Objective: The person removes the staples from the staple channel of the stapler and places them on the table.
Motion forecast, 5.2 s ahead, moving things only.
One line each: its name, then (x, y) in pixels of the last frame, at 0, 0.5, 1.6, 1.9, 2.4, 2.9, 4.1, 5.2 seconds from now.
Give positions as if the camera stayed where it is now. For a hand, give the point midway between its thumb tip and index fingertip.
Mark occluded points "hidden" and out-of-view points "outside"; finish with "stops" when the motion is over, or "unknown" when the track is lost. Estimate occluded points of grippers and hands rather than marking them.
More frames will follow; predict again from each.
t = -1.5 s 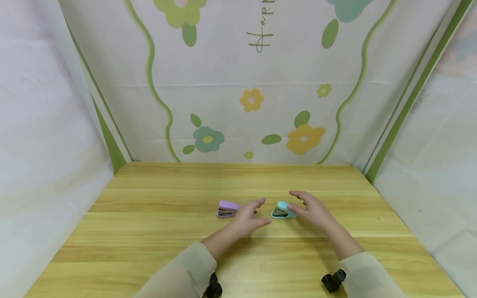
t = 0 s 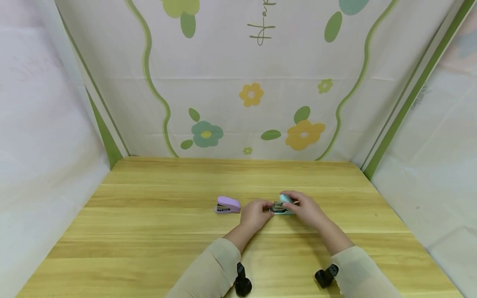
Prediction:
light blue stapler: (283, 206) (285, 207) (289, 208) (291, 207) (294, 207) (294, 207) (298, 204) (300, 203)
right hand: (283, 200) (287, 198) (300, 197) (305, 197) (313, 203) (316, 199) (285, 210) (282, 210)

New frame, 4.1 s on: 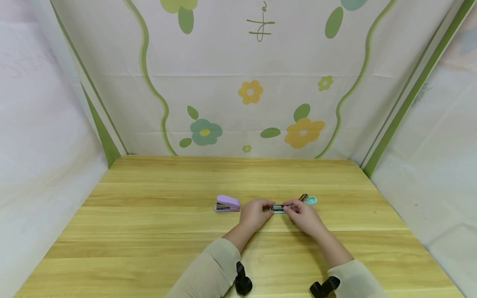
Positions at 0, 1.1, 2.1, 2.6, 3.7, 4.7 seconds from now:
strip of silver staples: (278, 207) (278, 206) (279, 205) (280, 205) (310, 218) (310, 224)
right hand: (285, 208) (282, 208) (280, 206) (280, 207) (313, 219) (313, 227)

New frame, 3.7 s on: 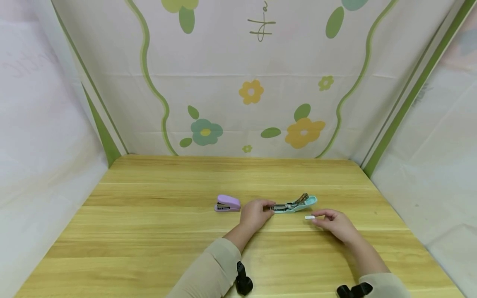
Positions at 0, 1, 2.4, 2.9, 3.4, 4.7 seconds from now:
left hand: (276, 210) (276, 209) (270, 204) (221, 191) (217, 201) (218, 207)
right hand: (314, 219) (314, 227) (286, 195) (260, 191) (232, 196) (223, 195)

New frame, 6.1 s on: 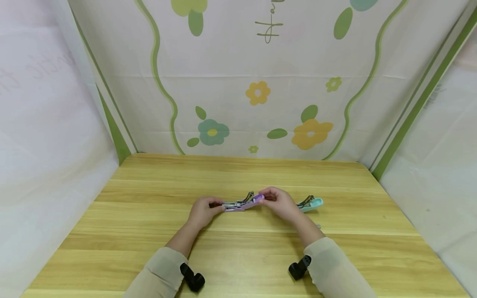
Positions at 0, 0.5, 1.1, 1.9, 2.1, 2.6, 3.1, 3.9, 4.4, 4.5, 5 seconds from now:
right hand: (258, 199) (262, 193) (241, 203) (229, 211) (229, 210) (227, 209) (227, 206) (224, 203) (225, 204) (226, 203) (234, 212)

